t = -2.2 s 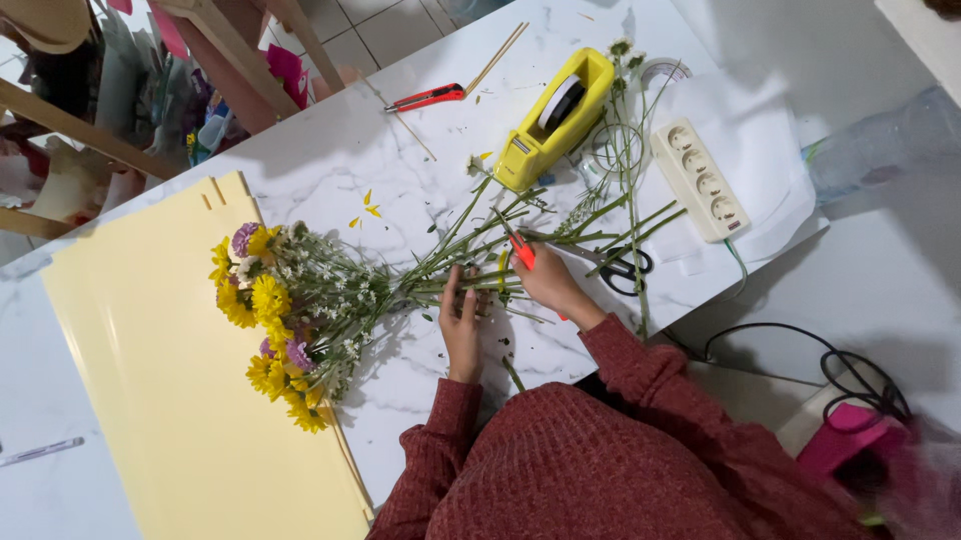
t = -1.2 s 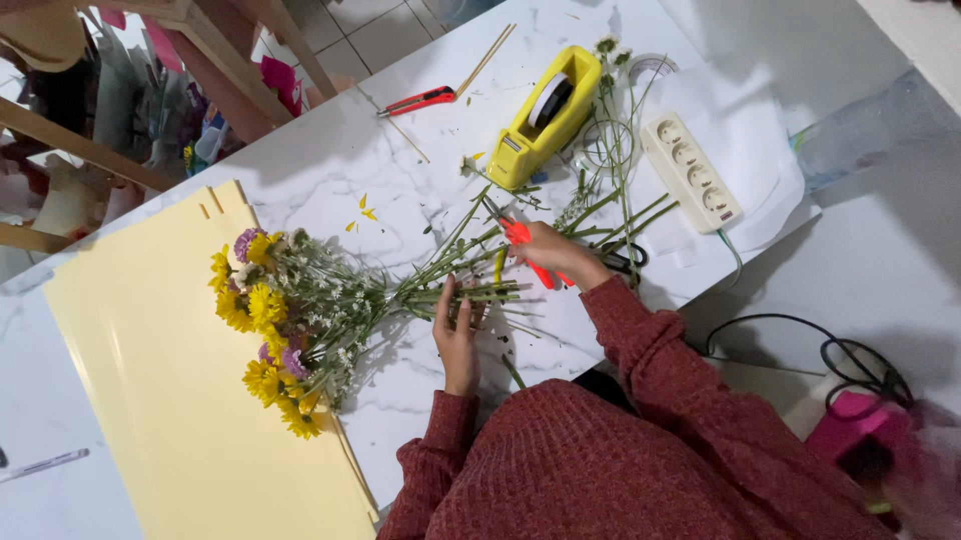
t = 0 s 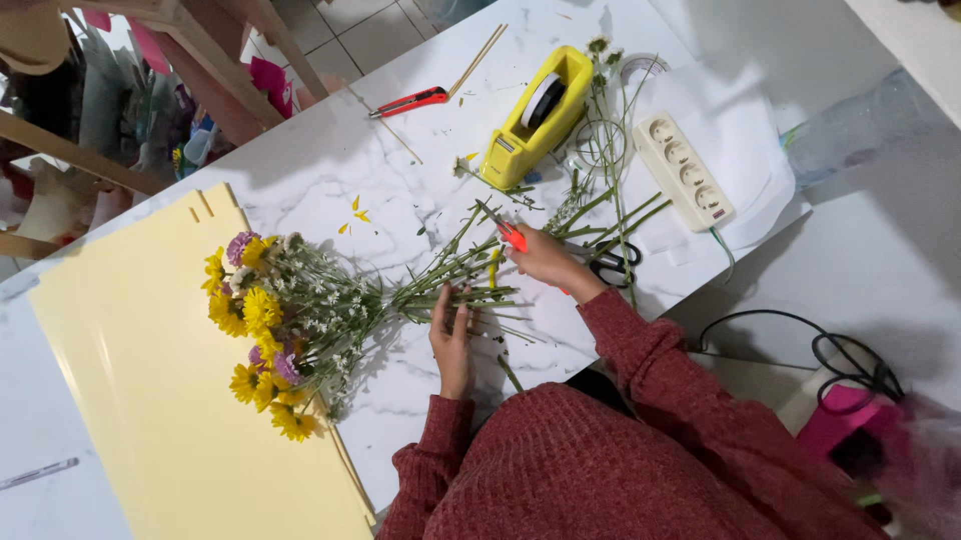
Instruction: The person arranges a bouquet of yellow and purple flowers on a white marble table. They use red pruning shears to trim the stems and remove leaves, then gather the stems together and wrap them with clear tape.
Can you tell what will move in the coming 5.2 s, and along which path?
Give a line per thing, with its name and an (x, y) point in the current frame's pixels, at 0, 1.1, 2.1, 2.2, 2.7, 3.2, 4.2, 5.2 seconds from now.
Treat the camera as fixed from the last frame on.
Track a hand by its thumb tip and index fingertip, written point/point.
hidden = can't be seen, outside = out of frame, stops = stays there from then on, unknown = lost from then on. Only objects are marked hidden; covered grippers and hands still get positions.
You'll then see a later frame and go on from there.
bouquet of yellow and purple flowers: (338, 312) (333, 319) (358, 266) (365, 259) (375, 215) (371, 219) (410, 212) (401, 203)
red pruning shears: (515, 240) (541, 266) stops
left hand: (465, 307)/(445, 284) (452, 320)/(428, 307) (445, 308)/(424, 273) (447, 301)/(425, 265) (447, 262)/(436, 239) (443, 265)/(432, 248) (492, 264)/(460, 235) (461, 257)/(448, 234)
right hand: (507, 254)/(509, 246) (447, 245)/(427, 238) (459, 286)/(443, 280) (461, 280)/(445, 273) (467, 266)/(451, 253) (526, 182)/(524, 161) (471, 253)/(507, 244) (471, 256)/(475, 241)

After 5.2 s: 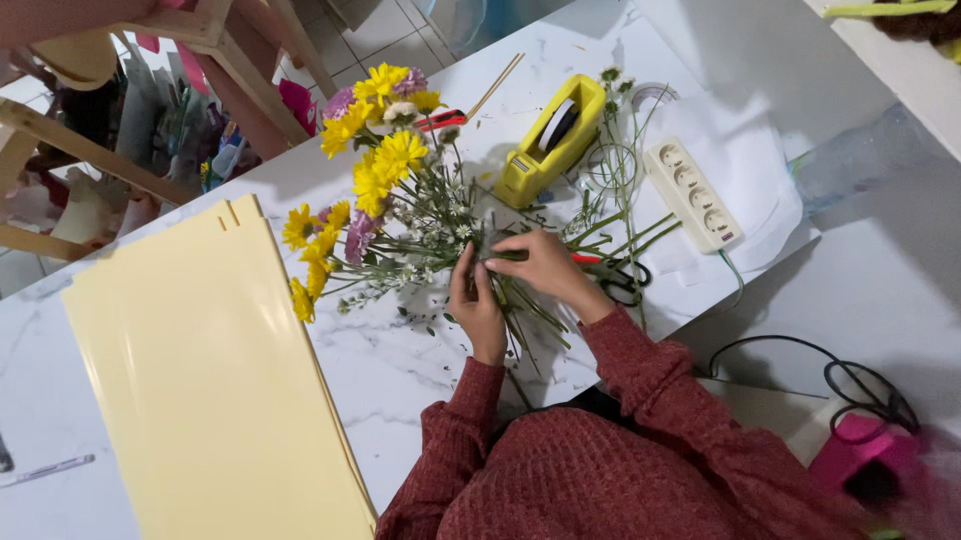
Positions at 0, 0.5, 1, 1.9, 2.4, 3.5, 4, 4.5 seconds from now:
bouquet of yellow and purple flowers: (420, 213) (406, 236) (406, 250) (401, 238) (407, 226) (417, 277) (406, 268) (427, 244)
left hand: (477, 266)/(465, 243) (471, 283)/(466, 270) (472, 291)/(465, 265) (473, 306)/(468, 291) (481, 296)/(467, 272) (488, 277)/(482, 255) (498, 285)/(478, 261) (510, 302)/(488, 260)
right hand: (486, 265)/(491, 251) (483, 282)/(479, 264) (488, 290)/(472, 263) (480, 295)/(469, 268) (486, 286)/(480, 265) (512, 284)/(490, 268) (501, 281)/(492, 247) (576, 335)/(526, 289)

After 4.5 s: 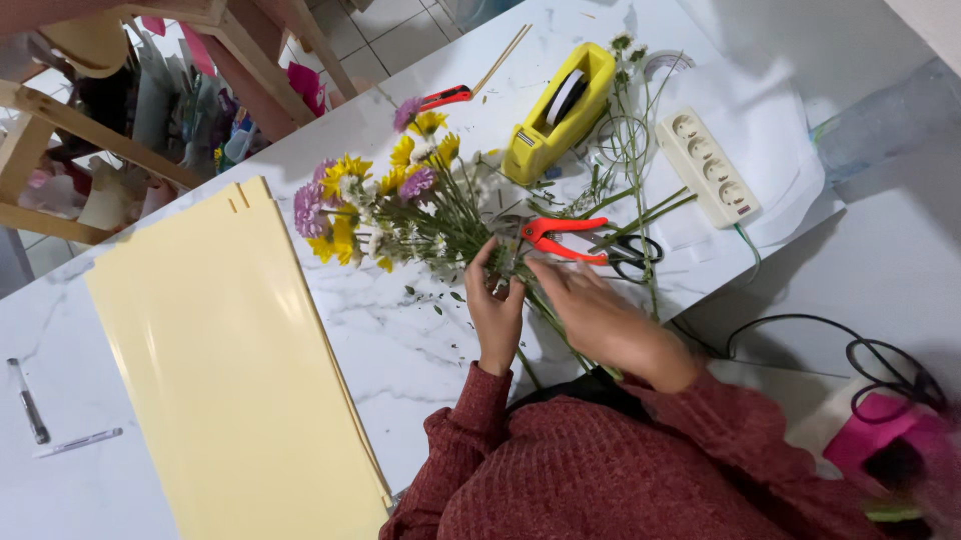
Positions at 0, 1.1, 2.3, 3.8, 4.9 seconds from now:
bouquet of yellow and purple flowers: (429, 222) (399, 245) (340, 234) (270, 306) (236, 310)
left hand: (513, 279)/(491, 237) (476, 312)/(449, 270) (416, 309)/(407, 276) (350, 371)/(343, 344) (324, 377)/(314, 352)
right hand: (579, 311)/(529, 266) (477, 280)/(481, 271) (427, 309)/(417, 288) (465, 209)/(477, 174) (509, 169)/(512, 175)

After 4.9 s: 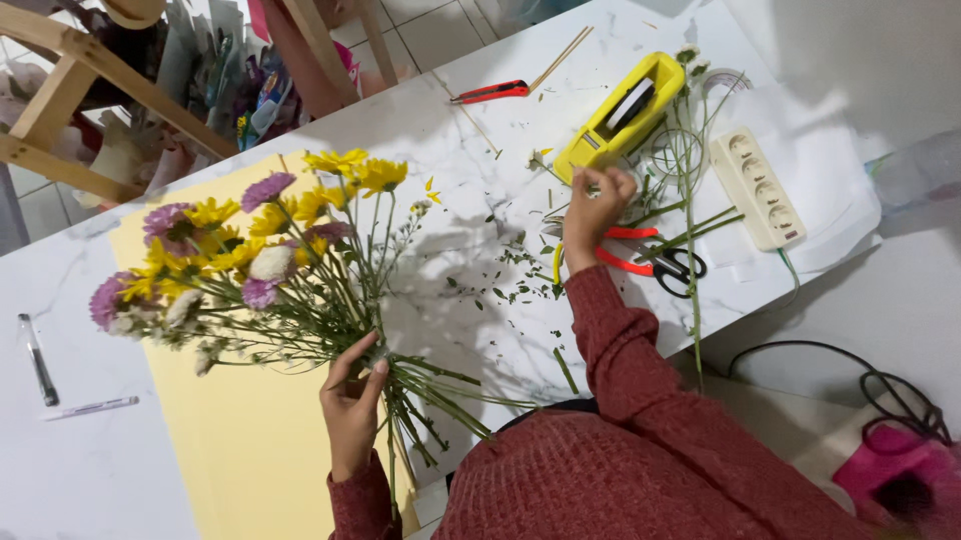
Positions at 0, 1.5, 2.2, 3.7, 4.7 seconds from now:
bouquet of yellow and purple flowers: (300, 285) (341, 246) (264, 285) (400, 232) (439, 221)
strip of clear tape: hidden hidden hidden (446, 340) (487, 332)
left hand: (384, 362)/(373, 336) (426, 334)/(408, 294) (367, 375)/(353, 333) (449, 352)/(447, 296) (470, 343)/(486, 321)
right hand: (576, 169)/(578, 176) (504, 261)/(486, 254) (469, 309)/(476, 262) (447, 368)/(453, 332) (483, 348)/(501, 313)

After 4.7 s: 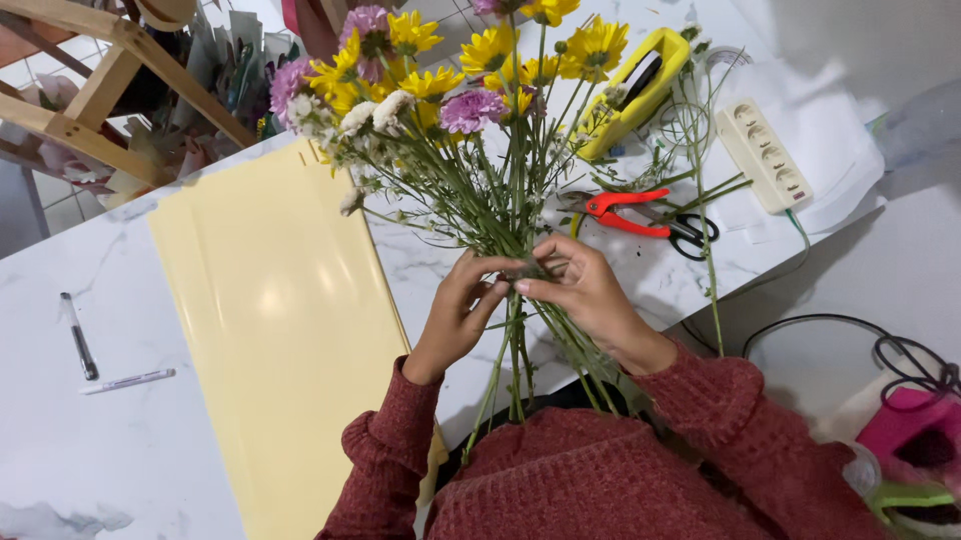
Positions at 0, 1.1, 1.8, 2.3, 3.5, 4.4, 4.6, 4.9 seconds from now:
bouquet of yellow and purple flowers: (473, 168) (526, 169) (541, 156) (519, 151) (510, 149) (515, 153) (489, 172) (479, 184)
strip of clear tape: (520, 272) (548, 257) (557, 242) (559, 223) (546, 217) (545, 228) (539, 236) (528, 241)
left hand: (505, 282)/(519, 258) (530, 266)/(552, 235) (532, 264)/(526, 246) (556, 236)/(555, 205) (539, 228)/(551, 201) (464, 295)/(463, 293) (545, 274)/(547, 276) (593, 238)/(597, 240)
right hand: (516, 288)/(531, 257) (563, 268)/(554, 228) (561, 245)/(556, 209) (548, 243)/(553, 209) (534, 235)/(544, 203) (545, 233)/(553, 199) (520, 250)/(536, 222) (507, 259)/(520, 234)

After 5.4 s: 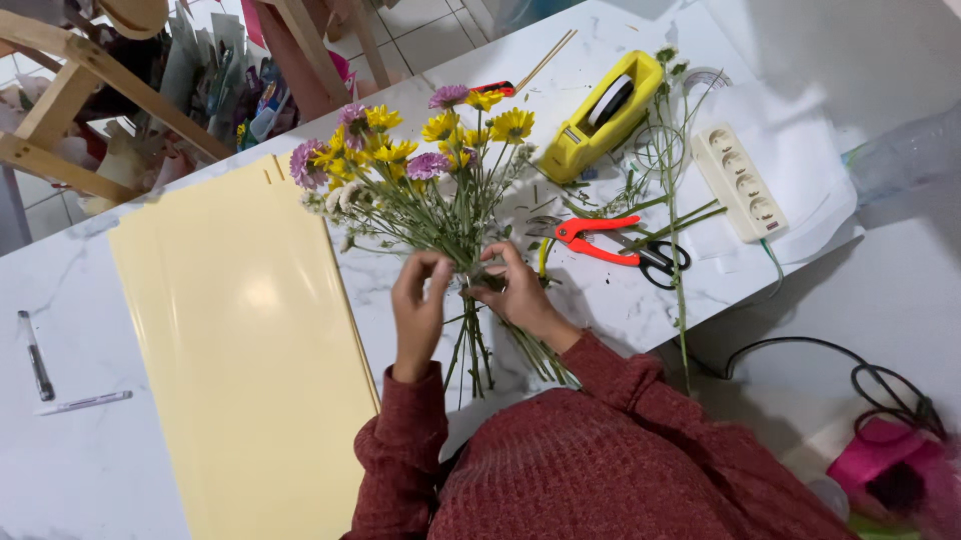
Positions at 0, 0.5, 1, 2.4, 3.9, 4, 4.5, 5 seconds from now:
bouquet of yellow and purple flowers: (432, 202) (437, 201) (439, 190) (402, 205) (408, 206) (406, 204) (417, 202) (414, 195)
left hand: (444, 262)/(451, 261) (454, 287)/(450, 257) (441, 303)/(453, 289) (450, 283)/(460, 262) (455, 292)/(470, 273) (454, 292)/(469, 272) (462, 293)/(472, 268) (460, 289)/(468, 261)
right hand: (465, 288)/(479, 257) (462, 282)/(481, 256) (476, 278)/(495, 247) (479, 290)/(485, 270) (508, 266)/(492, 282) (507, 263)/(487, 274) (495, 268)/(483, 270) (498, 275)/(484, 269)

